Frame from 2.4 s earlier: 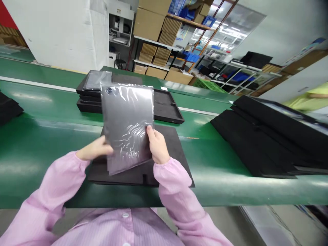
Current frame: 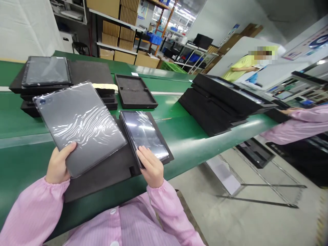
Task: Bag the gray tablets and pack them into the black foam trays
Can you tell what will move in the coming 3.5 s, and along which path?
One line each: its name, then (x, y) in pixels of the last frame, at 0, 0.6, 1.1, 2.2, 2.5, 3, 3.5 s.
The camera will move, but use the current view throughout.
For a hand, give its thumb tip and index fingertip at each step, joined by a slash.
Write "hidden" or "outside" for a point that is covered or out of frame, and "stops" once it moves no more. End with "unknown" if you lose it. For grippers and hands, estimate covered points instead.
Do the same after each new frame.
gray tablet: (81, 127) (90, 132) (98, 130) (101, 136) (115, 137) (120, 136) (122, 137)
clear plastic film: (82, 127) (90, 134) (9, 194) (87, 109) (110, 141) stops
left hand: (80, 142)/(75, 140) (80, 166)/(83, 152) (82, 167)/(85, 154) (80, 155)/(89, 142) (62, 129)/(54, 113) (69, 123)/(74, 122) (70, 131)/(72, 131)
right hand: (142, 158)/(134, 151) (120, 140)/(120, 134) (58, 210)/(56, 219) (102, 179)/(102, 163) (126, 156)/(131, 140) (132, 154)/(135, 143) (133, 152)/(134, 148)

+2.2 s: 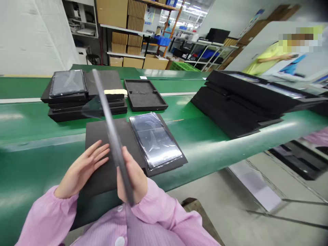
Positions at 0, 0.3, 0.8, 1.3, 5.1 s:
gray tablet: (155, 139) (155, 139) (155, 139) (155, 139) (201, 139)
gray tablet: (113, 137) (126, 138) (132, 137) (133, 138) (182, 118)
black foam tray: (128, 147) (128, 147) (128, 147) (128, 147) (189, 129)
clear plastic film: (100, 113) (120, 142) (122, 142) (120, 142) hidden
left hand: (95, 154)/(102, 143) (80, 131)/(73, 117) (85, 126)/(89, 125) (86, 132)/(87, 133) (91, 170)/(82, 157)
right hand: (114, 177)/(114, 162) (136, 157)/(140, 141) (142, 155)/(144, 144) (142, 153)/(143, 149) (187, 155)/(201, 151)

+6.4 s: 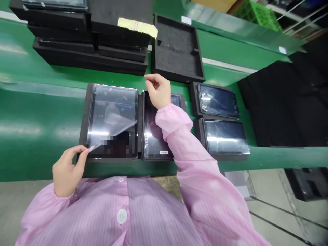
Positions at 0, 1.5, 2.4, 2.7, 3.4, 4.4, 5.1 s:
gray tablet: (158, 133) (158, 133) (158, 133) (158, 133) (166, 124) (114, 124) (116, 120)
clear plastic film: (158, 133) (158, 133) (160, 118) (154, 119) (164, 123) (114, 123) (116, 118)
left hand: (85, 150)/(85, 152) (116, 153)/(119, 145) (146, 150)/(150, 144) (145, 151)/(150, 143) (159, 148)/(151, 126) (98, 132)/(90, 121) (104, 122)/(100, 107)
right hand: (146, 81)/(142, 79) (171, 79)/(166, 73) (191, 87)/(196, 76) (198, 83)/(192, 73) (176, 130)/(179, 127) (126, 132)/(136, 122) (132, 128)/(138, 116)

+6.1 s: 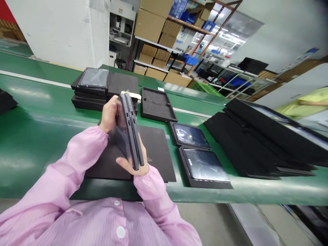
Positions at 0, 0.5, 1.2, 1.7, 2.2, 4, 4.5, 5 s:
gray tablet: (135, 130) (135, 137) (138, 137) (147, 147) (125, 127) (138, 128) (139, 134) (130, 137)
gray tablet: (126, 132) (137, 135) (140, 133) (145, 136) (117, 124) (125, 122) (128, 131) (125, 132)
left hand: (112, 100)/(119, 108) (123, 103)/(125, 113) (127, 104)/(128, 113) unknown
right hand: (115, 160)/(128, 126) (130, 175)/(134, 133) (134, 168)/(136, 131) (126, 163)/(142, 127) (120, 163)/(132, 136) (128, 148)/(129, 129) (120, 158)/(130, 131) (116, 151)/(128, 130)

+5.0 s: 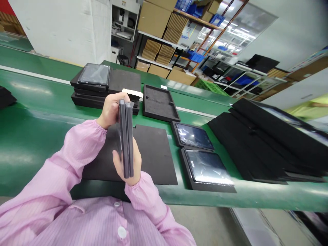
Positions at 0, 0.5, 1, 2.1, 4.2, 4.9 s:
gray tablet: (130, 139) (141, 139) (128, 128) (143, 132) (120, 127) (128, 128)
gray tablet: (123, 139) (131, 139) (123, 127) (133, 135) hidden hidden
left hand: (114, 103)/(125, 111) (124, 106)/(132, 109) (116, 82)/(124, 91) (139, 98)/(147, 95) (111, 146)/(112, 141) (115, 147)/(116, 140)
right hand: (115, 153)/(129, 131) (119, 159)/(133, 128) unknown

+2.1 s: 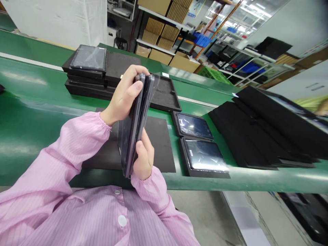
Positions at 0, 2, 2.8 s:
gray tablet: (143, 120) (118, 116) (127, 118)
left hand: (139, 79)/(148, 78) (110, 136)/(111, 131) (113, 137)/(114, 131)
right hand: (137, 142)/(138, 120) (141, 124)/(140, 121) (111, 140)/(107, 142)

